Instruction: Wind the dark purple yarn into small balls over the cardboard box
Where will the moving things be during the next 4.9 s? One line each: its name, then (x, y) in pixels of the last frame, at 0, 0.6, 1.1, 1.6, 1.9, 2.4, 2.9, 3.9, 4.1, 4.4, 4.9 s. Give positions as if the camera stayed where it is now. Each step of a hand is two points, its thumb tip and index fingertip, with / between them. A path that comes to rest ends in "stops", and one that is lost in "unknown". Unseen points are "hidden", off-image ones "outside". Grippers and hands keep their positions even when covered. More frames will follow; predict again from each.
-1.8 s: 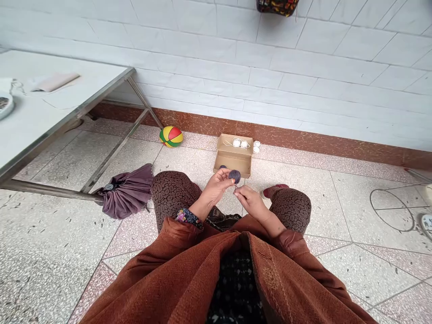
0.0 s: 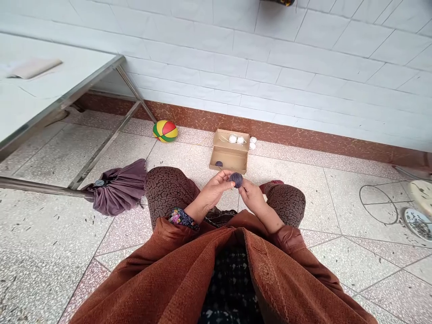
dark purple yarn ball: (236, 180) (238, 183) (229, 175) (239, 185) (233, 178) (232, 179) (233, 178) (235, 181) (232, 178) (235, 182) (233, 179)
left hand: (236, 183)/(234, 175) (239, 190)/(236, 179) (231, 179)/(227, 171) (240, 193)/(237, 181) (234, 183)/(230, 174) (236, 186)/(231, 175) (234, 183)/(229, 174) (236, 186)/(235, 174) (235, 184)/(229, 174) (238, 189)/(234, 178) (233, 184)/(230, 174)
right hand: (236, 185)/(234, 188) (241, 177)/(239, 180) (232, 190)/(229, 193) (242, 175)/(240, 178) (238, 183)/(235, 187) (237, 187)/(234, 187) (234, 186)/(233, 192) (237, 185)/(237, 191) (231, 193)/(231, 197) (241, 182)/(237, 185) (234, 186)/(233, 191)

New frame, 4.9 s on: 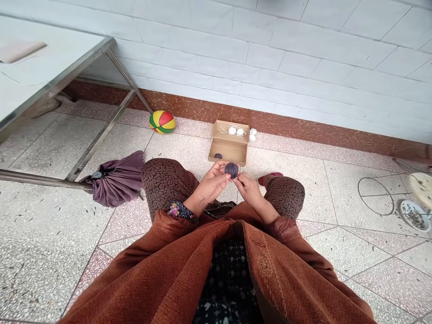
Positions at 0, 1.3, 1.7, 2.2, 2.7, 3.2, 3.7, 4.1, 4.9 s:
dark purple yarn ball: (232, 170) (223, 165) (236, 176) (233, 174) (231, 171) (234, 174) (235, 176) (229, 172) (231, 172)
left hand: (231, 175)/(229, 166) (226, 170)/(222, 163) (237, 182)/(238, 171) (233, 179)/(237, 168) (236, 177)/(232, 167) (238, 181)/(235, 171) (234, 179)/(237, 171) (234, 178)/(230, 168) (232, 176)/(233, 169)
right hand: (233, 178)/(232, 183) (230, 183)/(229, 187) (238, 167)/(236, 170) (236, 173)/(237, 178) (231, 182)/(231, 186) (235, 180)/(235, 184) (238, 174)/(238, 179) (231, 185)/(229, 189) (235, 177)/(234, 182)

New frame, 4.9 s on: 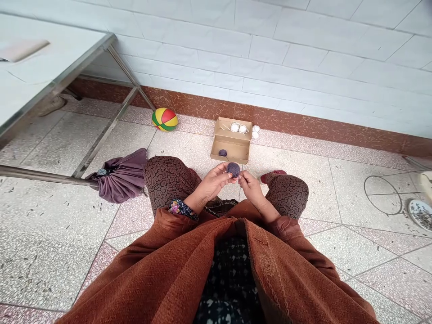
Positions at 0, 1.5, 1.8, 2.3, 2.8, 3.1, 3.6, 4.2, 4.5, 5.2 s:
dark purple yarn ball: (233, 170) (236, 177) (239, 180) (231, 172) (239, 178) (236, 175) (231, 169) (238, 168) (237, 152) (236, 111)
left hand: (234, 174)/(234, 167) (239, 183)/(236, 175) (240, 187)/(239, 177) (235, 178)/(232, 168) (241, 184)/(243, 175) (237, 179)/(239, 169) (235, 176)/(234, 164) (239, 173)/(241, 162) (239, 160)/(240, 146) (240, 116)/(237, 107)
right hand: (237, 175)/(236, 180) (239, 174)/(236, 177) (240, 169)/(238, 174) (230, 186)/(230, 189) (241, 169)/(239, 173) (238, 173)/(238, 179) (234, 179)/(230, 180) (239, 175)/(238, 179) (240, 173)/(236, 175) (232, 136)/(233, 142)

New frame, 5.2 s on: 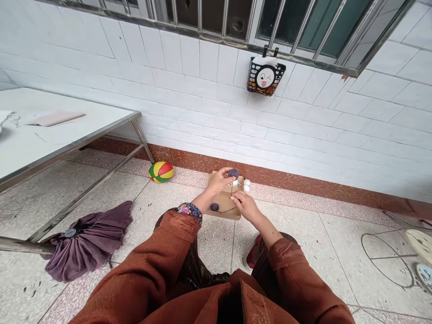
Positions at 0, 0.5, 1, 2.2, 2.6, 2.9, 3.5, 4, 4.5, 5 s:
dark purple yarn ball: (234, 174) (236, 181) (237, 180) (236, 177) (234, 177) (235, 179) (238, 175) (229, 165) (242, 176) (239, 170)
left hand: (237, 178)/(234, 170) (238, 186)/(237, 179) (239, 183)/(236, 177) (239, 181)/(237, 174) (238, 181)/(237, 176) (239, 181)/(239, 176) (238, 176)/(240, 172) (232, 166)/(230, 162) (243, 176)/(243, 170) (240, 171)/(239, 167)
right hand: (230, 196)/(230, 201) (238, 171)/(238, 177) (239, 182)/(238, 187) (238, 181)/(238, 186) (237, 181)/(236, 185) (238, 180)/(238, 184) (239, 179)/(238, 181) (235, 172)/(233, 176) (245, 168)/(243, 172) (241, 177)/(240, 181)

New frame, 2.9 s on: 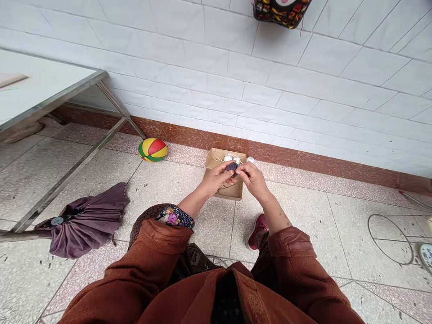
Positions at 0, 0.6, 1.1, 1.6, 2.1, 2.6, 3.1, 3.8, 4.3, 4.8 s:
dark purple yarn ball: (232, 168) (235, 164) (223, 148) (241, 165) (237, 156) (242, 167) (231, 156) (238, 163) (232, 163) (230, 158)
left hand: (236, 172)/(237, 163) (235, 167)/(237, 160) (228, 151)/(226, 144) (241, 166)/(243, 155) (238, 159)/(237, 152) (242, 174)/(243, 155) (234, 160)/(232, 152) (236, 167)/(240, 159) (235, 170)/(234, 160) (231, 162)/(231, 154)
right hand: (235, 170)/(235, 174) (237, 167)/(236, 169) (231, 161)/(228, 164) (246, 153)/(243, 158) (239, 165)/(239, 169) (245, 156)/(244, 161) (231, 170)/(233, 176) (240, 162)/(240, 167) (237, 163)/(235, 168) (231, 170)/(230, 174)

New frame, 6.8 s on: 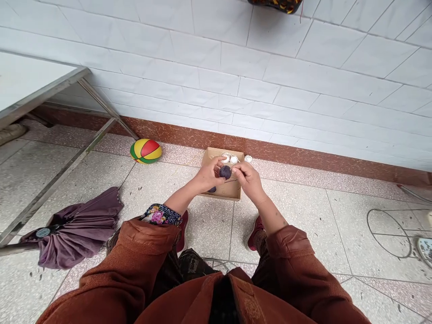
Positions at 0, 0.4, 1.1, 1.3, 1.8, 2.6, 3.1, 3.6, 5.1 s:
dark purple yarn ball: (225, 172) (227, 167) (223, 167) (220, 165) (228, 177) (217, 169) (224, 172) (206, 156) (227, 180)
left hand: (226, 179)/(226, 159) (227, 175)/(228, 157) (226, 173)/(228, 163) (225, 170)/(223, 161) (229, 181)/(233, 168) (223, 175)/(223, 167) (222, 174)/(228, 164) (209, 157)/(207, 156) (225, 187)/(231, 172)
right hand: (230, 170)/(229, 176) (229, 172)/(230, 177) (230, 172)/(229, 175) (224, 177)/(223, 180) (230, 167)/(232, 173) (225, 173)/(224, 176) (229, 173)/(226, 174) (219, 185)/(216, 188) (233, 167)/(232, 173)

